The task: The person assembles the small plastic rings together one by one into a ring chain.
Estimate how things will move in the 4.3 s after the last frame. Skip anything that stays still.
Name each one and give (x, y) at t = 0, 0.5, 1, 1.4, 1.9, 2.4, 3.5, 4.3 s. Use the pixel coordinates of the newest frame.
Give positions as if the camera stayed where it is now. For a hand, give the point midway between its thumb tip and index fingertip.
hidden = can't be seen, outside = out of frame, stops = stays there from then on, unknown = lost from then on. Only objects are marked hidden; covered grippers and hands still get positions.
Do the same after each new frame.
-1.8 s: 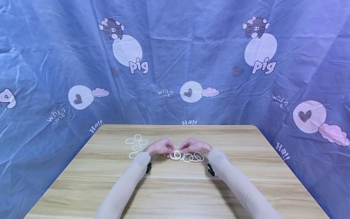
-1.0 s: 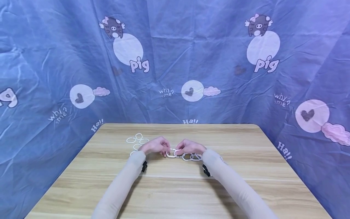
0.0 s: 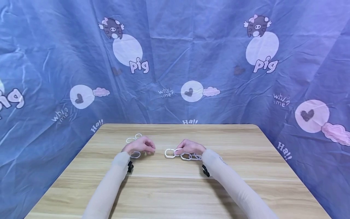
white plastic ring: (135, 155) (135, 155) (135, 155) (135, 155) (137, 152) (142, 146) (159, 142) (168, 147)
left hand: (157, 152) (143, 153) (137, 156) (137, 158) (139, 158) (146, 152) (162, 145) (168, 148)

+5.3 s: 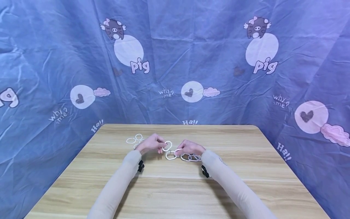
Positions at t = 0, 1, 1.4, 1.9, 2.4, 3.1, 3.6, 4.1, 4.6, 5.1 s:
white plastic ring chain: (184, 157) (184, 157) (184, 157) (184, 157) (183, 157) (177, 156) stops
white plastic ring: (167, 146) (168, 149) (167, 151) (169, 153) (164, 152) (162, 149) (162, 150) stops
left hand: (170, 148) (172, 147) (172, 148) (172, 151) (167, 149) (163, 150) (161, 151) (150, 146) (139, 148) (140, 150)
right hand: (178, 157) (178, 157) (178, 156) (179, 157) (178, 156) (168, 153) stops

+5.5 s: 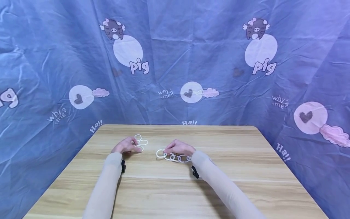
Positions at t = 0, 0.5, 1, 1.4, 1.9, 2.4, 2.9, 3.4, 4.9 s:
white plastic ring: (138, 148) (138, 150) (141, 151) (146, 149) (152, 147) (156, 149) (158, 152) (158, 151) (155, 148)
left hand: (141, 150) (140, 151) (144, 150) (149, 146) (156, 144) (161, 146) (164, 148) (163, 148) (156, 146)

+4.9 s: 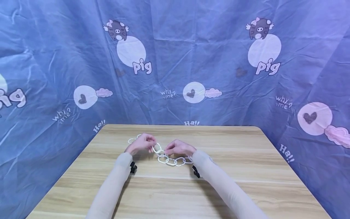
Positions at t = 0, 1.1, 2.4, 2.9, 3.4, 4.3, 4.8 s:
white plastic ring: hidden hidden (147, 144) (147, 146) (144, 139) (150, 148) (151, 150)
left hand: (159, 145) (151, 147) (148, 146) (149, 146) (145, 136) (155, 145) (156, 148)
right hand: (167, 154) (156, 153) stops

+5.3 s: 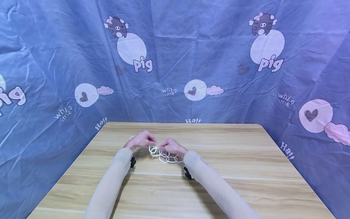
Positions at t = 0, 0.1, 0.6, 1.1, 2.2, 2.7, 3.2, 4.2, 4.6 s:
white plastic ring chain: (167, 158) (167, 157) (168, 157) (168, 157) (171, 156) (176, 153) (181, 153) (197, 147) (200, 147)
white plastic ring: (153, 149) (153, 149) (154, 149) (154, 150) (150, 146) (151, 147) (153, 147) (166, 145) (171, 146)
left hand: (158, 146) (159, 146) (159, 146) (159, 147) (153, 145) (153, 145) (155, 146) (166, 146) (171, 147)
right hand: (161, 151) (161, 151) (161, 151) (161, 151) (180, 159) (196, 158) (212, 156) (232, 148) (231, 142)

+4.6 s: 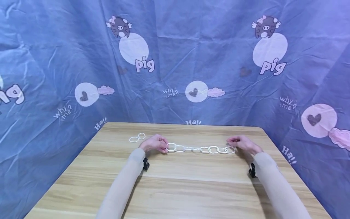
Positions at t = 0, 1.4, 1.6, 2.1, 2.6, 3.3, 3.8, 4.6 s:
white plastic ring chain: (201, 149) (199, 149) (199, 149) (209, 148) stops
left hand: (171, 148) (171, 149) (170, 149) (170, 149) (170, 149) (164, 147) (156, 145) (139, 142)
right hand: (233, 144) (182, 144) (179, 147) (177, 150) stops

